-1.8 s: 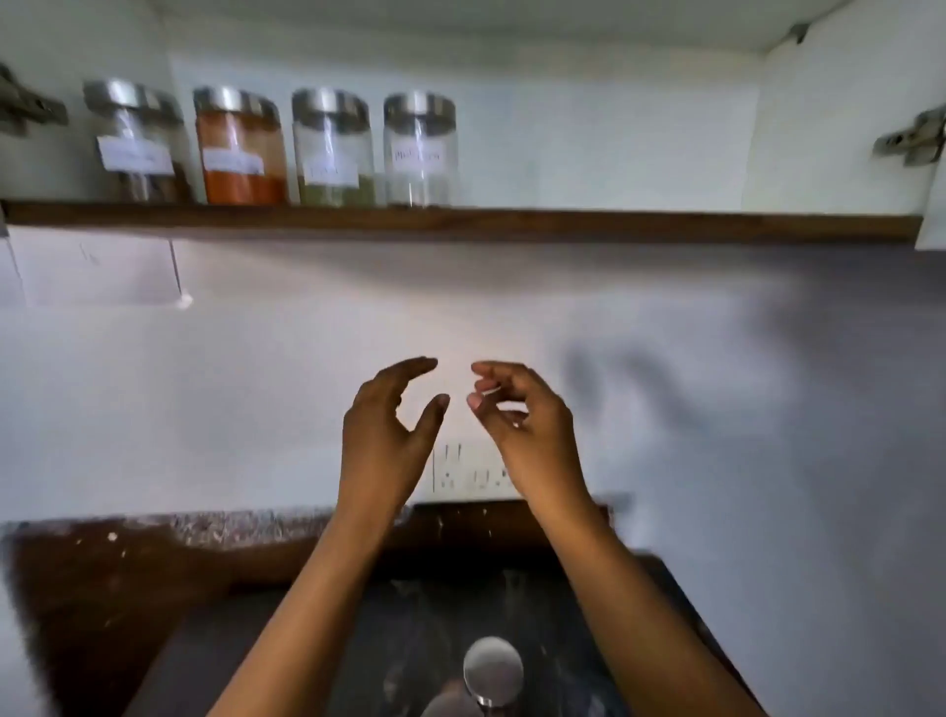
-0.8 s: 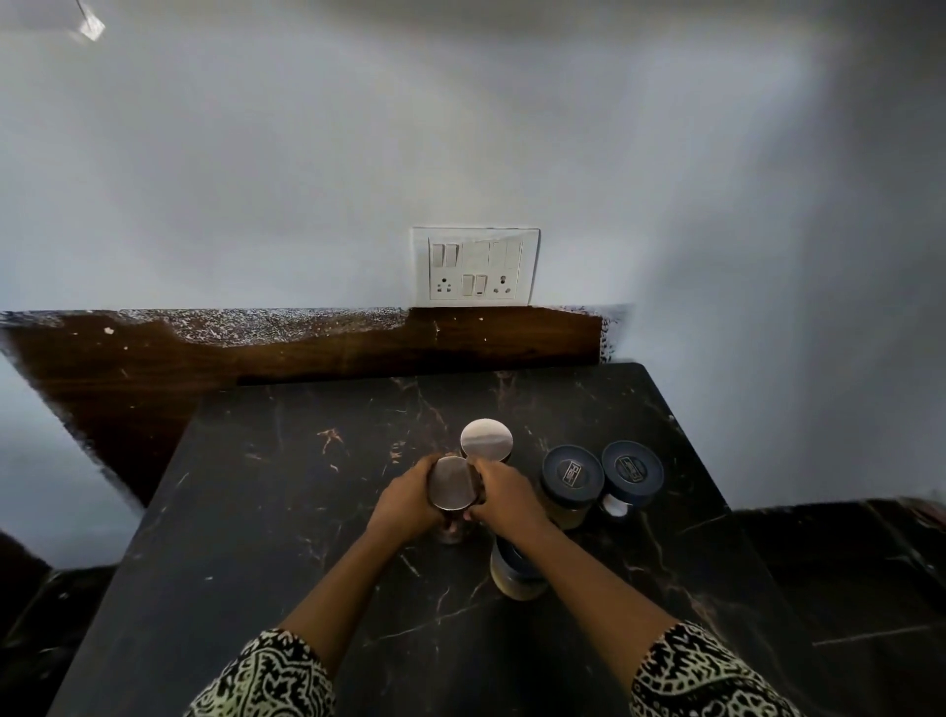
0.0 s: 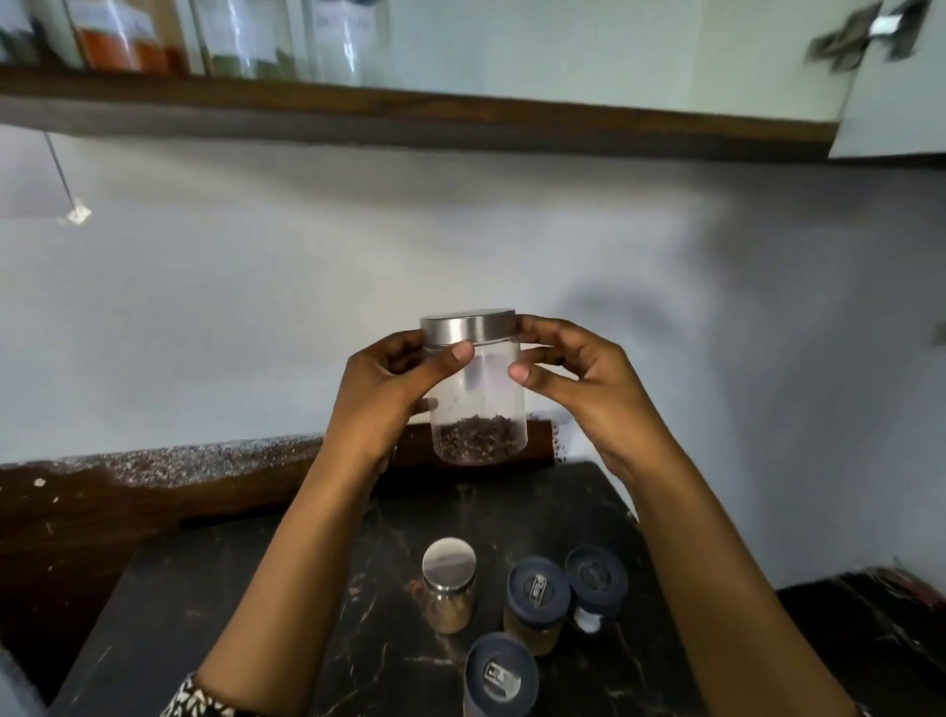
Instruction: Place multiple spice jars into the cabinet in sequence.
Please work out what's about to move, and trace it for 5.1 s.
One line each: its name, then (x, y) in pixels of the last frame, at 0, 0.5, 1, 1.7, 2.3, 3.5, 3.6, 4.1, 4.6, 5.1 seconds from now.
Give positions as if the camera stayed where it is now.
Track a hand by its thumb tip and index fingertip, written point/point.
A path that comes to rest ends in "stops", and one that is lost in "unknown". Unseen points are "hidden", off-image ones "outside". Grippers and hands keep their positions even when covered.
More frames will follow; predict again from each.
steel-lidded cloves jar: (473, 387) (531, 282) (554, 247) (594, 234) (606, 207) (459, 34) (455, 41) (446, 49) stops
left hand: (466, 350)/(452, 329) (529, 251)/(484, 232) (578, 256)/(522, 193) (597, 239)/(561, 191) (556, 210)/(563, 186) (445, 37)/(431, 33) (441, 43)/(426, 50) (428, 75)/(409, 72) (464, 100)/(470, 41) (461, 497)/(445, 441)
right hand: (509, 366)/(510, 318) (505, 349)/(564, 226) (496, 322)/(591, 194) (539, 303)/(624, 203) (624, 274)/(616, 226) (462, 68)/(478, 57) (459, 73)/(475, 67) (451, 79)/(476, 88) (477, 86)/(496, 37) (473, 488)/(476, 442)

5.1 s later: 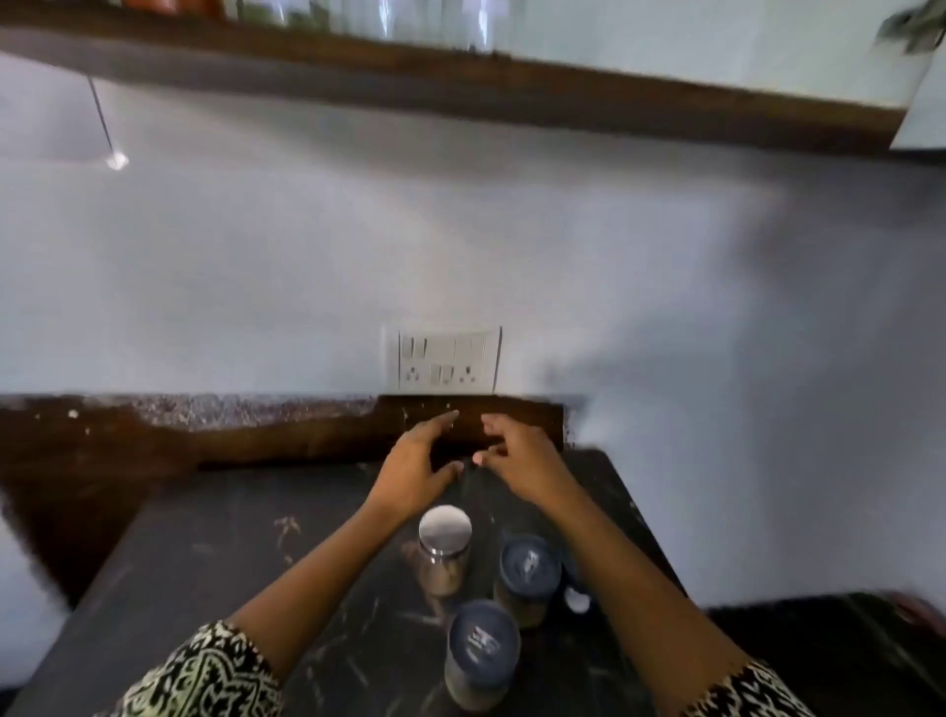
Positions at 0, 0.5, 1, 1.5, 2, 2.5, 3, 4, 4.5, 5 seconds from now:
steel-lidded cinnamon jar: (443, 548) (447, 544) (486, 482) (587, 282) (675, 126) (719, 49) (739, 33) outside outside outside
left hand: (462, 466)/(451, 410) (443, 566)/(430, 495) (485, 500)/(471, 444) (569, 259)/(565, 241) (693, 155)/(634, 82) (685, 107)/(661, 74) (648, 126)/(654, 98) outside (577, 21)/(547, 17) (573, 22)/(551, 18)
right hand: (473, 458)/(481, 414) (466, 561)/(474, 516) (494, 498)/(499, 451) (595, 298)/(618, 234) (610, 216)/(724, 102) (668, 165)/(724, 69) (731, 160)/(722, 102) outside (583, 38)/(595, 49) (584, 42)/(619, 64)

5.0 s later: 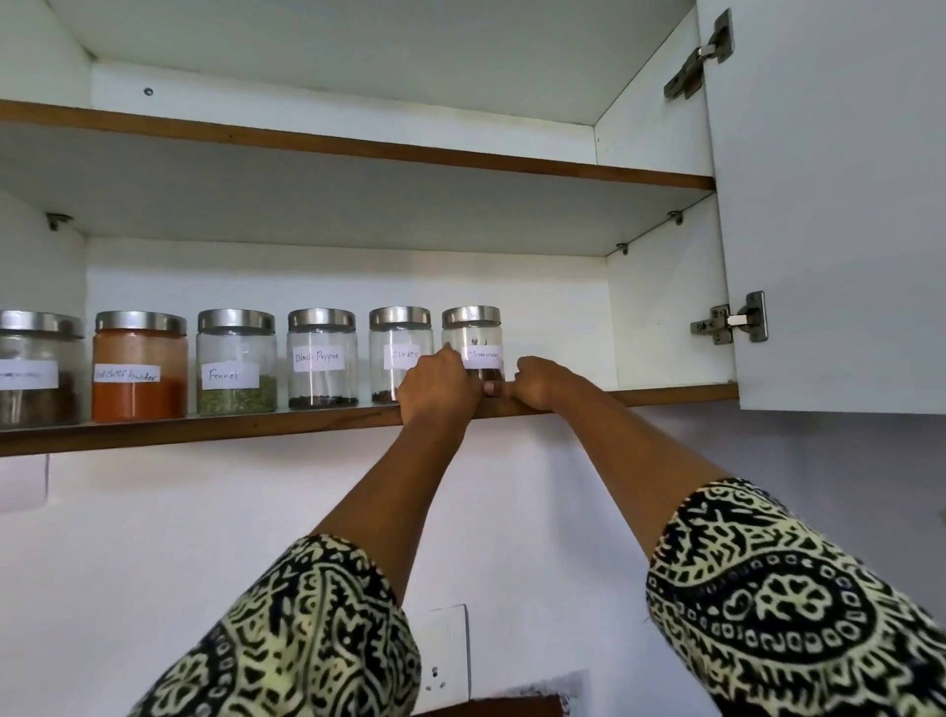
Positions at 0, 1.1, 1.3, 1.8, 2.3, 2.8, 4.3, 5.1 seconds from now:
gray-lidded garam masala jar: hidden outside outside outside outside (581, 597) (619, 500) (573, 341)
left hand: (469, 374)/(452, 370) outside outside outside outside/(527, 637) (625, 617)/(560, 532) (568, 527)/(567, 516) (597, 358)/(574, 333)
right hand: (481, 382)/(514, 384) outside outside outside outside/(590, 651) (555, 684)/(621, 532) (642, 598)/(668, 507) (602, 367)/(598, 337)

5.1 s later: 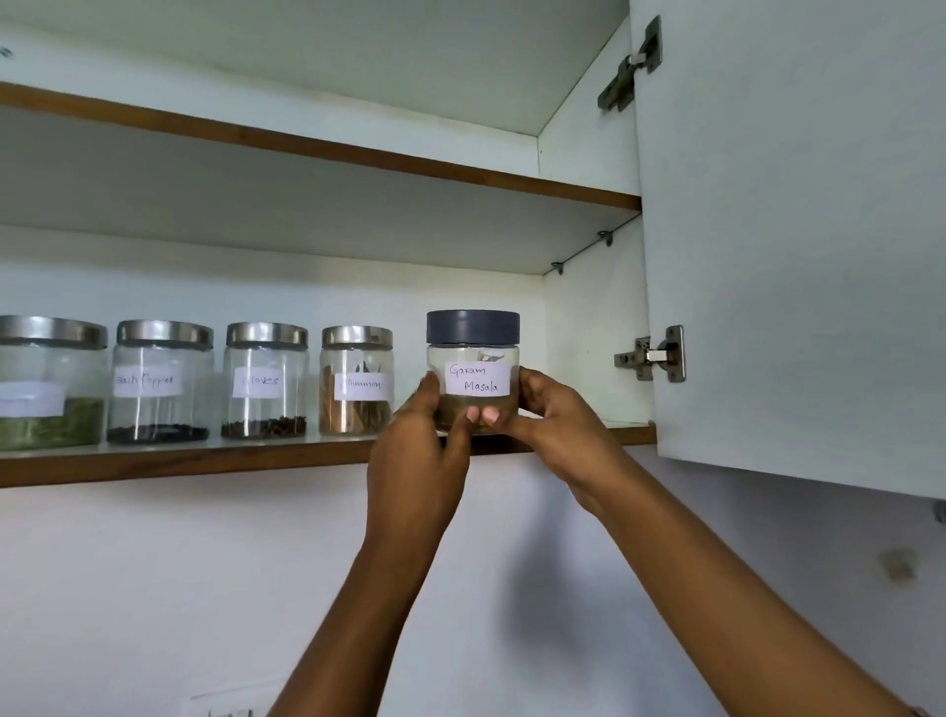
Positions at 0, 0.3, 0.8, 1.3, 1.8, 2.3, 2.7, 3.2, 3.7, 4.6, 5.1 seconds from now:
gray-lidded garam masala jar: (473, 371) (452, 381) (437, 381) stops
gray-lidded coriander powder jar: outside outside outside outside outside outside outside outside (525, 676) (543, 589) (539, 542)
left hand: (472, 400)/(452, 366) (448, 399)/(432, 397) (433, 407)/(415, 398) (447, 439)/(441, 401) outside outside outside outside (496, 621)/(473, 560) (495, 542)/(514, 540) (477, 545)/(503, 521)
right hand: (478, 411)/(484, 372) (459, 413)/(466, 396) (447, 416)/(458, 404) (469, 431)/(498, 391) outside outside outside outside (543, 651)/(527, 543) (566, 636)/(555, 545) (575, 615)/(574, 512)

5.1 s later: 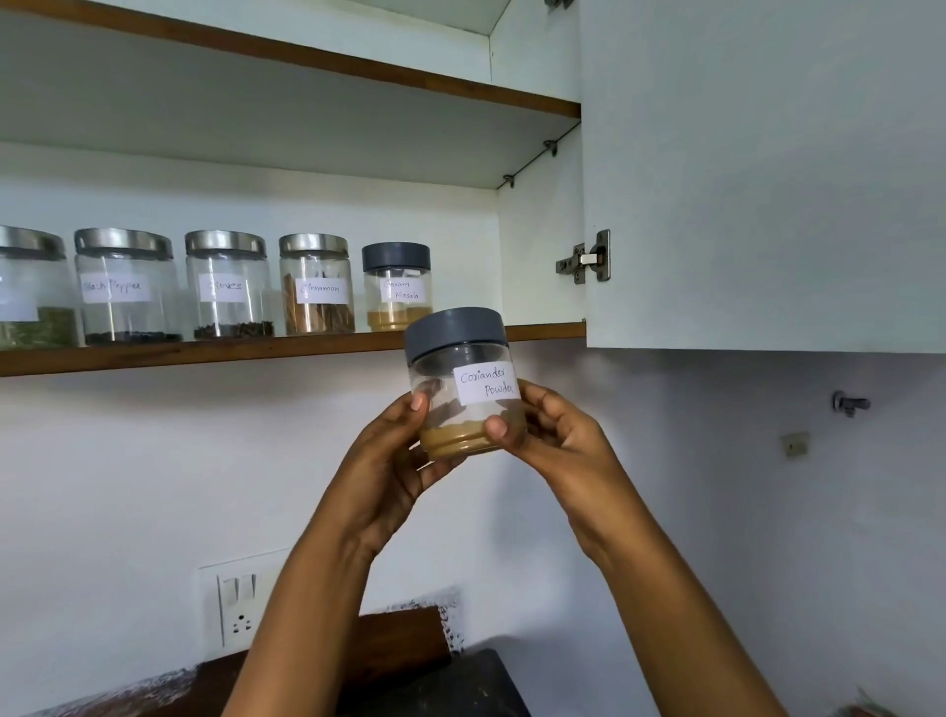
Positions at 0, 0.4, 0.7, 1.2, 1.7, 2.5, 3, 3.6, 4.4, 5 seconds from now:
gray-lidded coriander powder jar: (464, 383) (485, 361) (498, 343) (487, 262) (473, 285) stops
gray-lidded black pepper jar: outside outside outside outside outside outside outside outside (456, 603) (484, 449)
left hand: (422, 398)/(447, 388) (436, 381)/(438, 364) (483, 378)/(460, 339) (488, 289)/(463, 262) (468, 306)/(453, 301) (476, 351)/(475, 319) (455, 693)/(456, 660) outside (468, 631)/(430, 561) (469, 438)/(435, 410)
right hand: (488, 426)/(498, 371) (486, 413)/(526, 351) (505, 392)/(529, 342) (504, 295)/(502, 274) (493, 310)/(493, 291) (501, 337)/(511, 302) (493, 715)/(482, 689) outside (476, 621)/(476, 553) (464, 486)/(493, 402)

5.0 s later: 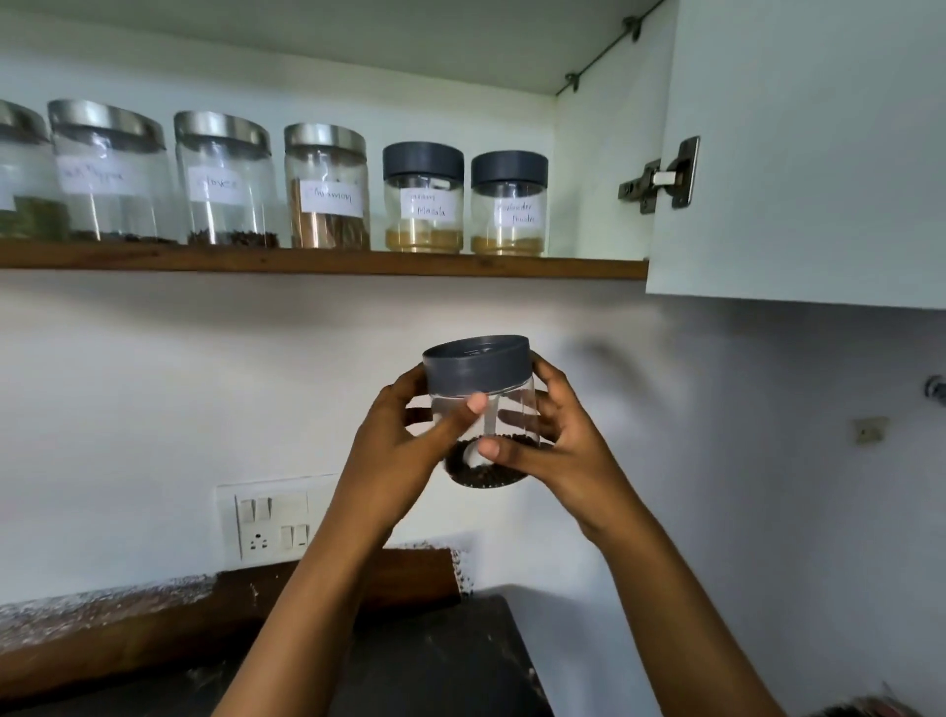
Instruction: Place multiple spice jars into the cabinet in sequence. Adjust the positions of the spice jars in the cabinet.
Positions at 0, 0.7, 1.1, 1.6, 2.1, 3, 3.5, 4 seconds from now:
gray-lidded black pepper jar: (482, 411) (541, 343) (620, 322) (694, 300) (667, 186) (608, 201) (603, 201) (603, 193)
left hand: (486, 388)/(451, 350) (540, 347)/(520, 326) (566, 322)/(566, 329) (632, 348)/(596, 298) (640, 225)/(613, 179) (581, 231)/(564, 231) (574, 236)/(559, 239) (500, 256)/(528, 227)
right hand: (475, 444)/(522, 346) (556, 380)/(534, 341) (651, 364)/(607, 316) (645, 341)/(679, 284) (653, 225)/(680, 185) (619, 230)/(629, 209) (621, 230)/(622, 231) (579, 214)/(586, 186)

